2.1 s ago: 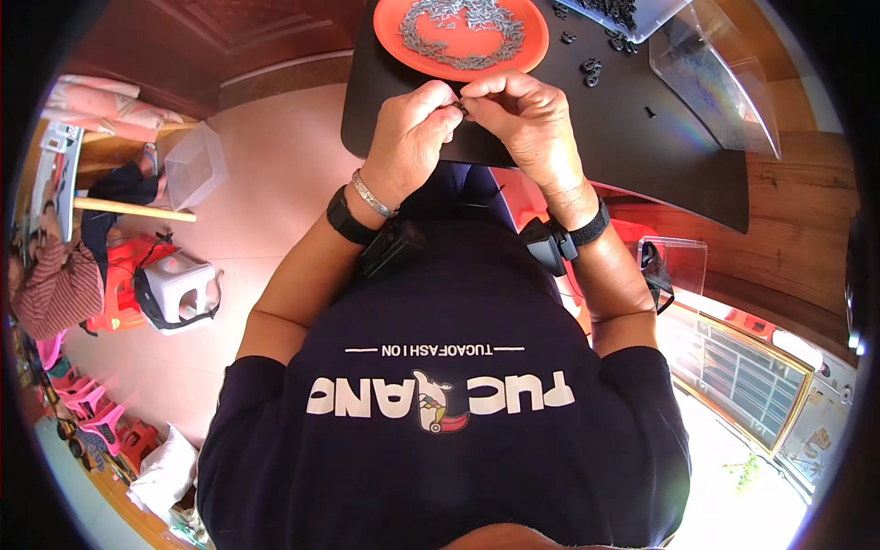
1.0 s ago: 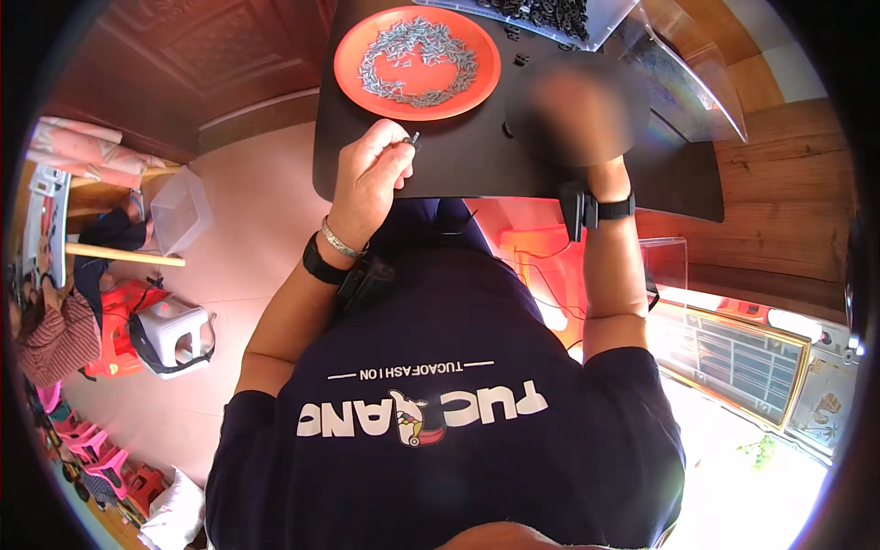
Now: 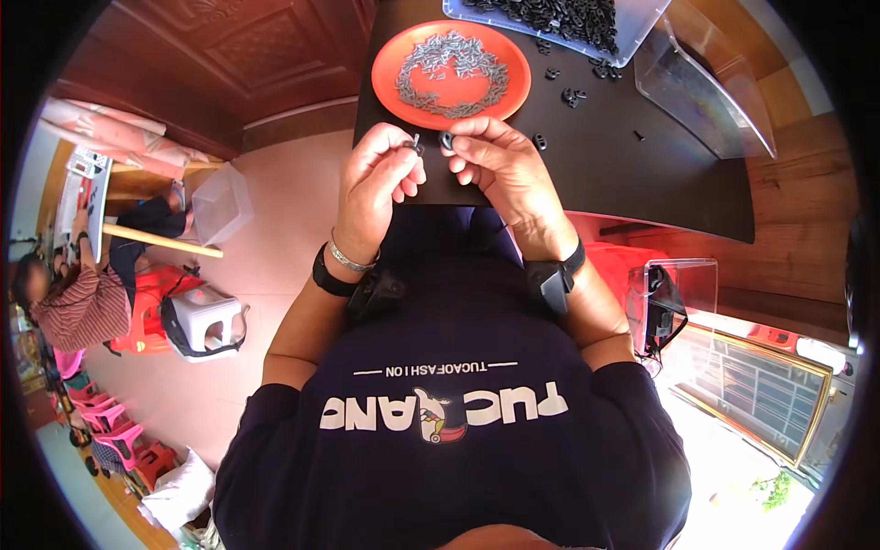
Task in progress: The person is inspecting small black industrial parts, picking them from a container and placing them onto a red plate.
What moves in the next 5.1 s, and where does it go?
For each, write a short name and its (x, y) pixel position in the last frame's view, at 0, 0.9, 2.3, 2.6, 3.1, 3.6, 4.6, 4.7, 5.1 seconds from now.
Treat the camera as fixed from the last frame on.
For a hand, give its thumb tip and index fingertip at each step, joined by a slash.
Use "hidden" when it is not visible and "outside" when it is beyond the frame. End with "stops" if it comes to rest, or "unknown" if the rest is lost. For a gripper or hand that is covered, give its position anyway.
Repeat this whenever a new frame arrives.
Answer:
black plastic plunger with metal spring: (415, 146) (429, 152) (443, 167) (442, 167) hidden hidden hidden hidden hidden
black oval cord lock housing: (447, 140) (451, 142) (451, 150) (446, 158) (442, 159) (452, 169) (455, 169) (452, 172) (449, 178)
left hand: (409, 148)/(416, 157) (421, 156)/(427, 163) (435, 172)/(430, 181) (436, 173)/(431, 182) (433, 172)/(430, 181) (440, 185)/(436, 163) (447, 187)/(443, 161) (443, 185)/(441, 165) (439, 175)/(435, 186)
right hand: (461, 139)/(453, 133) (469, 145)/(462, 130) (466, 149)/(458, 140) (459, 160)/(453, 147) (447, 181)/(444, 153) (461, 183)/(452, 156) (469, 181)/(452, 151) (467, 184)/(450, 153) (462, 193)/(446, 162)

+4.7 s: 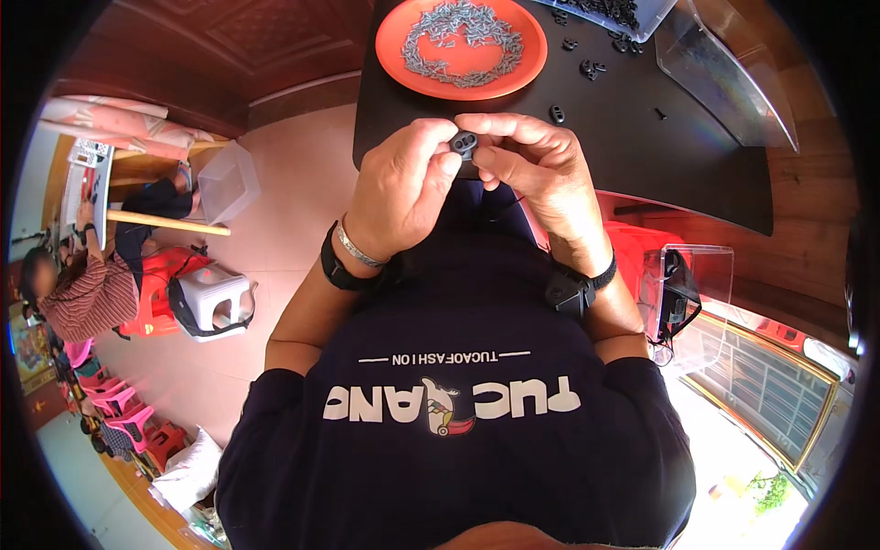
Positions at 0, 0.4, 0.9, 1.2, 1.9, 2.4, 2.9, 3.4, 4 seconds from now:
left hand: (454, 157)/(452, 135) (449, 147)/(445, 158) (449, 150)/(443, 163) (450, 152)/(445, 163) (454, 165)/(450, 139) (457, 167)/(453, 137) (454, 164)/(453, 138) (460, 168)/(461, 137) (457, 168)/(453, 138)
right hand: (481, 156)/(462, 123) (475, 166)/(457, 132) (475, 172)/(457, 138) (474, 171)/(457, 141) (476, 160)/(463, 130) stops

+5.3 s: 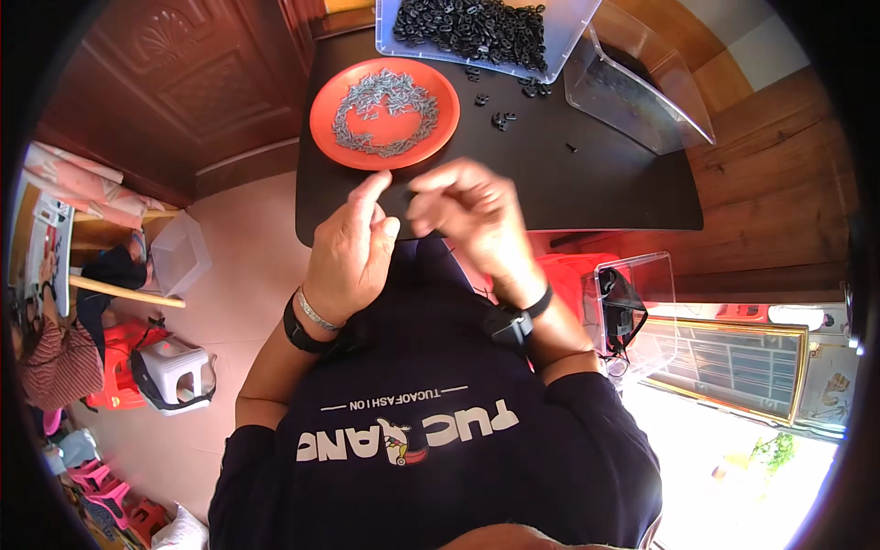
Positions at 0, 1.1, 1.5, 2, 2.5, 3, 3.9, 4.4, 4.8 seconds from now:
small black plastic plunger: hidden (493, 117) (490, 125) (479, 127) (418, 178) (413, 188) (393, 188) (380, 190) (379, 190)
left hand: (388, 220)/(385, 187) (377, 222)/(379, 199) (382, 219)/(386, 197) (398, 199)/(399, 188) (411, 186)/(411, 190) (404, 189)/(414, 209) (389, 196)/(388, 207) (375, 194)/(376, 200) (376, 195)/(378, 203)
right hand: (434, 191)/(428, 178) (500, 125)/(497, 113) (500, 121)/(491, 111) (492, 136)/(482, 124) (430, 184)/(424, 163) (426, 196)/(416, 184) (408, 198)/(402, 189) (407, 157)/(405, 150) (403, 111)/(397, 110)

